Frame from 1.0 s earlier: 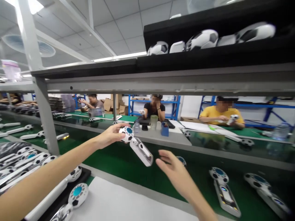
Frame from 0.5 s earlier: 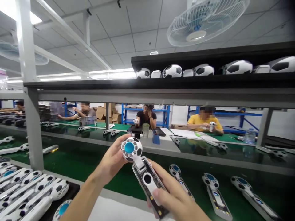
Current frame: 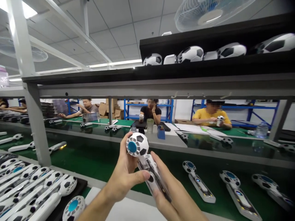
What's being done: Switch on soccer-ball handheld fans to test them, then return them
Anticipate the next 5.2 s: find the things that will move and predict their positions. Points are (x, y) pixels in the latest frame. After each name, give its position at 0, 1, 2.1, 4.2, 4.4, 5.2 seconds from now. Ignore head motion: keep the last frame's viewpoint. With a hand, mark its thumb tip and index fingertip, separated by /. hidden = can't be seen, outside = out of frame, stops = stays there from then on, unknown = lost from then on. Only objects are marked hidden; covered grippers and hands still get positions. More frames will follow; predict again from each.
soccer-ball handheld fan: (147, 167) (134, 178) (141, 184) (160, 170) (186, 185) (186, 185)
soccer-ball handheld fan: (56, 147) (56, 147) (56, 147) (80, 153) (91, 155) (147, 165)
left hand: (150, 169)/(132, 133) (144, 168)/(128, 131) (146, 177)/(134, 132) (82, 158)/(79, 155) (96, 153)/(93, 151) (147, 136)/(144, 134)
right hand: (152, 187)/(148, 152) (150, 191)/(149, 158) (149, 175)/(144, 176) (169, 178)/(166, 172) (163, 171)/(160, 163) (147, 180)/(146, 156)

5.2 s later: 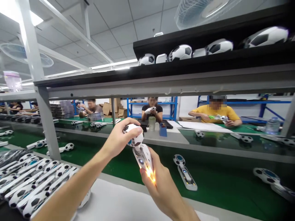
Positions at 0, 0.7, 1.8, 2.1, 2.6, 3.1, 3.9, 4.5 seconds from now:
soccer-ball handheld fan: (142, 155) (135, 159) (130, 167) (125, 167) (120, 167) (114, 176) (114, 180) (115, 177)
left hand: (141, 129)/(140, 128) (134, 146)/(127, 134) (123, 140)/(128, 132) (123, 139)/(129, 133) (113, 137)/(126, 143) (112, 141)/(117, 147) (118, 136)/(118, 142) (129, 142)/(128, 140)
right hand: (143, 168)/(142, 148) (139, 170)/(137, 154) (145, 173)/(131, 172) (144, 172)/(131, 176) (133, 189)/(133, 166) (119, 202)/(124, 168) (122, 193)/(125, 169) (125, 184)/(127, 169)

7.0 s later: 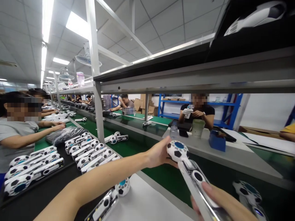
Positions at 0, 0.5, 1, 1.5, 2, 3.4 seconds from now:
soccer-ball handheld fan: (194, 179) (221, 181) hidden hidden hidden hidden
soccer-ball handheld fan: (120, 138) (123, 139) (143, 144) (146, 161) (191, 171) hidden
left hand: (172, 137)/(180, 144) (129, 142)/(128, 137) (145, 142)/(143, 140) (141, 155)/(141, 152) (167, 169)/(169, 158) (237, 210)/(199, 149)

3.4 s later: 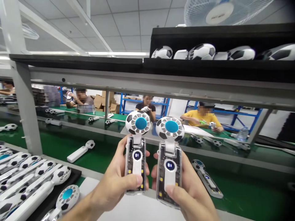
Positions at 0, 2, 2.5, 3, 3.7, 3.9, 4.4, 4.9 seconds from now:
soccer-ball handheld fan: (169, 162) (158, 164) (157, 163) (177, 176) stops
soccer-ball handheld fan: hidden (116, 162) (117, 162) (136, 177) stops
soccer-ball handheld fan: (81, 151) (81, 151) (81, 151) (102, 156) hidden (151, 170) (150, 178) (147, 180)
left hand: (144, 173)/(135, 139) (129, 153)/(128, 153) (123, 159)/(120, 153) (113, 153)/(110, 151) (146, 159)/(149, 147) (147, 165)/(148, 145) (147, 167)/(149, 147) (144, 168)/(149, 148)
right hand: (168, 176)/(165, 146) (155, 153)/(158, 154) (158, 167)/(159, 160) (161, 154)/(161, 148) (147, 165)/(142, 162) (146, 171)/(143, 159) (147, 179)/(143, 157) (147, 192)/(142, 158)

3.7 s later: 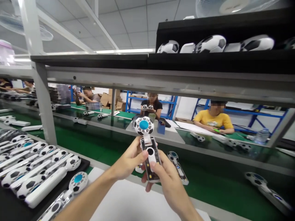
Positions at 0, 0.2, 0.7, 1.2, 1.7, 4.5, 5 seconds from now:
soccer-ball handheld fan: (149, 149) (149, 147) (152, 158) (150, 163) (154, 162) (177, 172) (177, 172)
left hand: (149, 151)/(153, 141) (150, 156)/(152, 139) (149, 157)/(153, 141) (146, 158)/(153, 141) (148, 158)/(153, 142) (107, 132)/(108, 126) (109, 130)/(109, 127)
right hand: (150, 157)/(146, 155) (149, 163)/(147, 152) (149, 168)/(146, 149) (149, 178)/(146, 151) (152, 169)/(151, 147) unknown

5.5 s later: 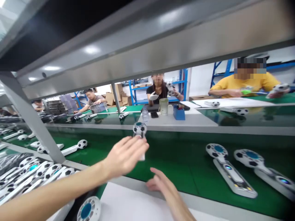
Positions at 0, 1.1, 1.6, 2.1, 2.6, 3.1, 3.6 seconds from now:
soccer-ball handheld fan: (140, 139) hidden hidden hidden hidden hidden outside
soccer-ball handheld fan: (75, 148) (81, 149) (106, 137) hidden hidden hidden hidden
left hand: (139, 155)/(147, 147) (84, 152)/(82, 148) (115, 136)/(115, 138) unknown

